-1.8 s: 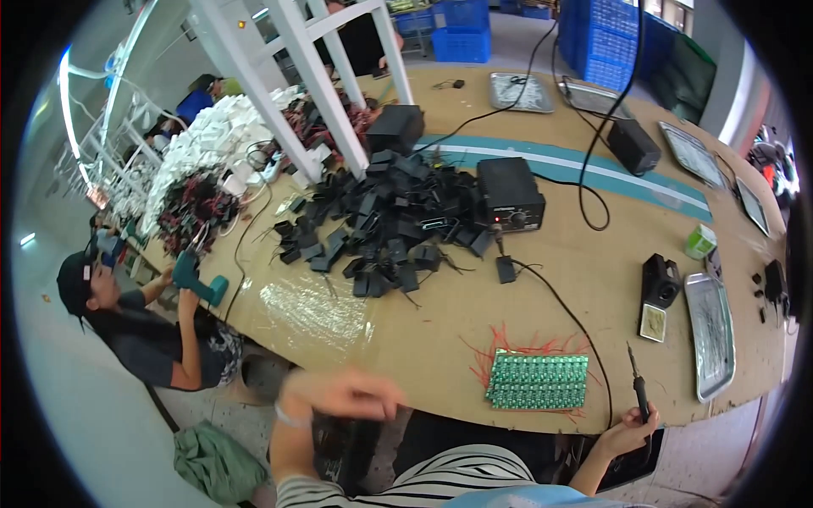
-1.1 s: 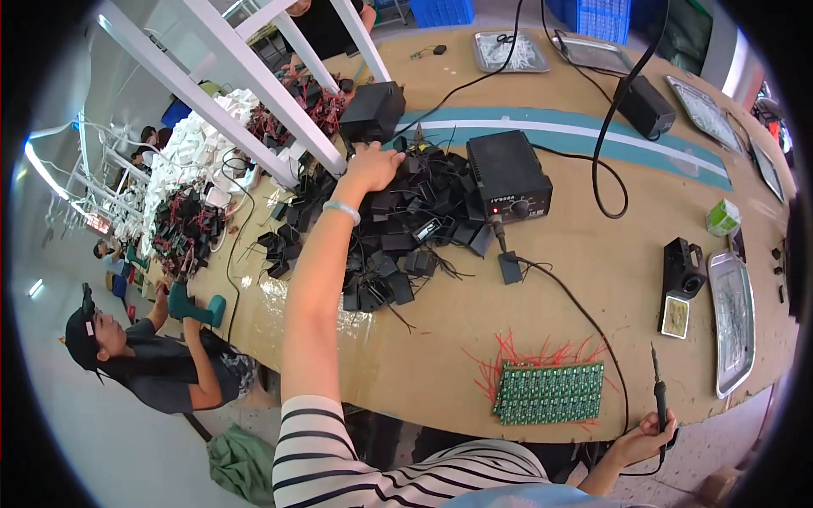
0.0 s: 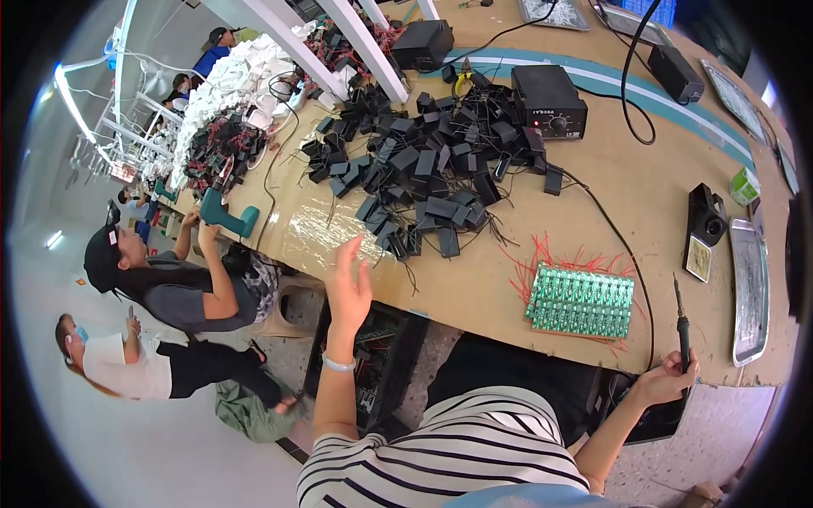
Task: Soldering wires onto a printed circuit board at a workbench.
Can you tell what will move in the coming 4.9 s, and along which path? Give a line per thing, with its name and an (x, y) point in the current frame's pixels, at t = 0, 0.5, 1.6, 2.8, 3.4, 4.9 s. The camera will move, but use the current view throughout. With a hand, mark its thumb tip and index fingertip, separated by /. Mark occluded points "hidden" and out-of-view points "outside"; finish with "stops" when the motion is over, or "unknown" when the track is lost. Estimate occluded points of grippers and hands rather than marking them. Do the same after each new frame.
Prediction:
soldering iron: (683, 335) (685, 343) (578, 338) (589, 353) (591, 356) (571, 351)
black wired capacitor: hidden (409, 266) hidden hidden (479, 300) hidden
left hand: (364, 258)/(361, 236) (394, 273)/(408, 259) (528, 280)/(534, 274) (527, 283)/(530, 277) (435, 325)/(463, 318) (533, 292)/(533, 288)
right hand: (697, 365)/(691, 346) (700, 370)/(692, 354) (594, 362)/(595, 354) (593, 384)/(600, 371) (606, 391)/(606, 380) (580, 379)/(583, 368)

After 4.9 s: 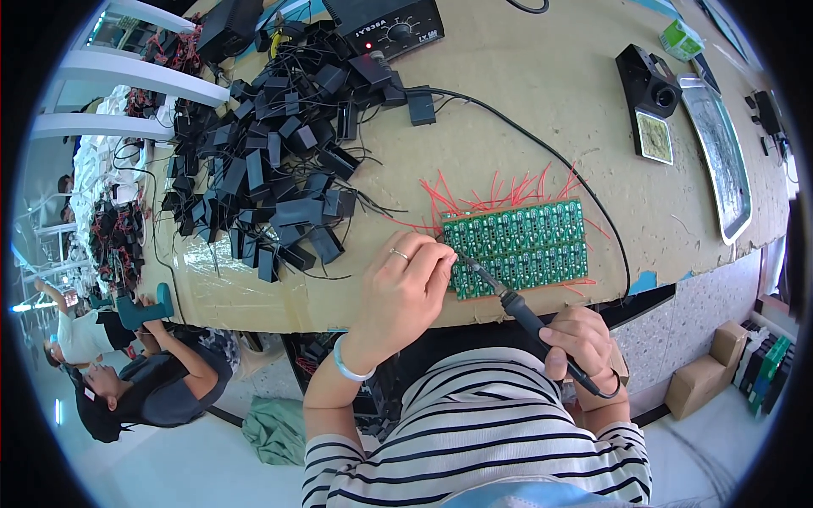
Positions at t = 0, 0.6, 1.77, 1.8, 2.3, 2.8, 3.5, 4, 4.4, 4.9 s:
soldering iron: (522, 312) (546, 318) (562, 311) (562, 311) (559, 310) (545, 297) (519, 300) (561, 306) (561, 314) (549, 319)
black wired capacitor: (339, 203) (339, 203) (339, 203) (339, 203) (371, 202) (378, 209) (388, 203) (392, 199) hidden hidden
left hand: (448, 258)/(445, 255) (449, 259)/(447, 257) (340, 233)/(321, 210) (342, 226)/(322, 204) (294, 218)/(312, 206) (439, 231)/(466, 207) (454, 233)/(456, 209) (457, 232)/(454, 211) (424, 235)/(431, 212) (425, 248)/(436, 235)
right hand: (546, 340)/(544, 330) (569, 352)/(570, 337) (593, 358)/(588, 333) (592, 358)/(588, 333) (588, 345)/(587, 331) (571, 329)/(571, 316) (532, 344)/(538, 322) (581, 344)/(584, 333) (576, 352)/(582, 336) (568, 356)/(571, 341)

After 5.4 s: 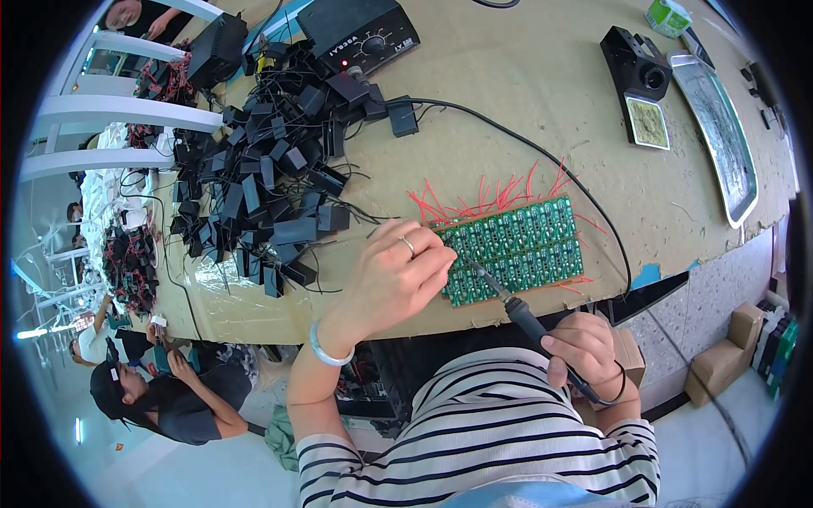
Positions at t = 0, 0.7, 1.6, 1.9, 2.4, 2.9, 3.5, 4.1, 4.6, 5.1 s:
soldering iron: (526, 320) (550, 324) (558, 315) (558, 321) (545, 305) (542, 309) (535, 300) (520, 300) (566, 306) (562, 312)
black wired capacitor: hidden hidden hidden (312, 208) (383, 213) hidden hidden hidden hidden hidden
left hand: (443, 267)/(448, 258) (448, 271)/(443, 265) (330, 231)/(330, 209) (287, 220)/(291, 210) (444, 235)/(464, 221) (439, 213)/(435, 209) (457, 235)/(451, 232) (459, 234)/(453, 232) (458, 233)/(452, 233) (451, 241)/(457, 221)
right hand: (547, 355)/(547, 340) (558, 373)/(569, 346) (575, 357)/(581, 340) (570, 366)/(579, 343) (561, 341)/(567, 325) (562, 344)/(563, 330) (555, 332)/(557, 321) (542, 336)/(541, 322) (577, 348)/(586, 329) (579, 354)/(584, 335)

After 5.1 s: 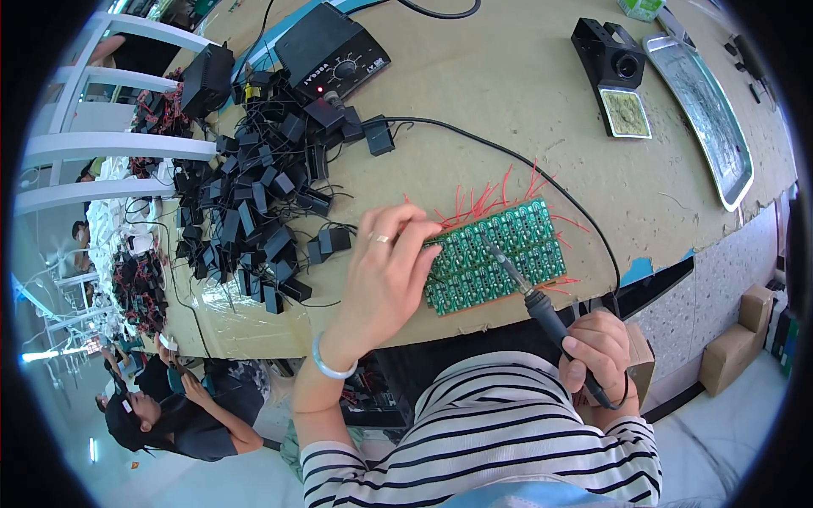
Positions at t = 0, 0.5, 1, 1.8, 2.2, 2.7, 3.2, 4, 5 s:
soldering iron: (545, 314) (534, 325) (520, 319) (544, 320) (542, 319) (547, 318) (552, 319) (551, 315) (529, 297)
black wired capacitor: (334, 240) (334, 240) (334, 240) (334, 240) (334, 240) (334, 240) (334, 227) (334, 202) (356, 216)
left hand: (431, 252)/(433, 232) (426, 274)/(437, 263) (440, 273)/(442, 267) (443, 270)/(442, 269) (441, 271)/(440, 269) (440, 275)/(440, 268) (343, 240)/(349, 223) (301, 185)/(299, 178) (442, 244)/(445, 235)
right hand: (565, 356)/(568, 336) (559, 357)/(557, 344) (541, 348)/(542, 335) (558, 357)/(564, 340) (571, 356)/(569, 339) (570, 356)/(572, 341) (576, 356)/(578, 340) (573, 353)/(578, 333) (549, 327)/(550, 315)

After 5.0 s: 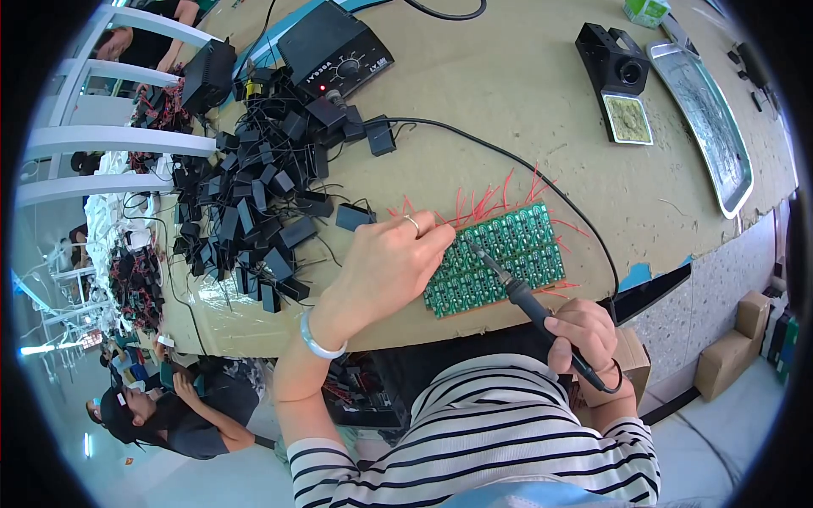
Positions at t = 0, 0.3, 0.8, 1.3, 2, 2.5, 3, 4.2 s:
soldering iron: (527, 301) (516, 307) (551, 310) (549, 314) (536, 324) (527, 324) (521, 327) (556, 322)
left hand: (441, 246)/(444, 238) (444, 250)/(440, 243) (442, 250)/(437, 248) (409, 255)/(423, 236) (437, 274)/(448, 262) (444, 277)/(451, 262) (445, 278)/(452, 265) (376, 200)/(387, 193)
right hand: (547, 331)/(548, 319) (534, 341)/(535, 326) (565, 352)/(572, 332) (577, 351)/(573, 337) (558, 354)/(558, 342) (553, 354)/(550, 342) (529, 376)/(542, 345) (565, 371)/(579, 342)

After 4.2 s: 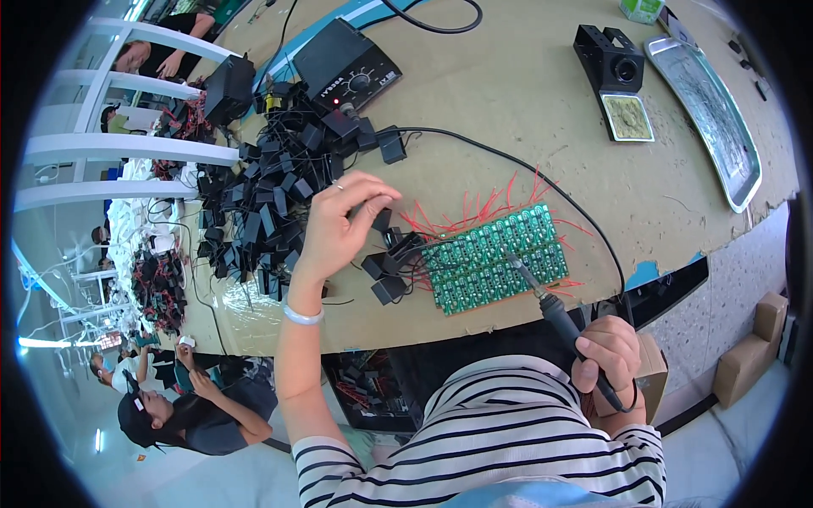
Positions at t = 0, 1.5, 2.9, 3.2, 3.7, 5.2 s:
soldering iron: (559, 319) (539, 298) (557, 310) (553, 316) (540, 321) (574, 313)
black wired capacitor: (381, 220) hidden hidden hidden hidden (405, 250)
left hand: (388, 204)/(398, 198) (461, 244)/(466, 234) (455, 232)/(460, 218) (451, 239)/(461, 231) (454, 260)/(471, 253) (357, 252)/(362, 234)
right hand: (569, 367)/(582, 338) (563, 329)/(560, 316) (575, 349)/(577, 329) (564, 363)/(573, 335) (555, 358)/(560, 338) (588, 358)/(596, 337)

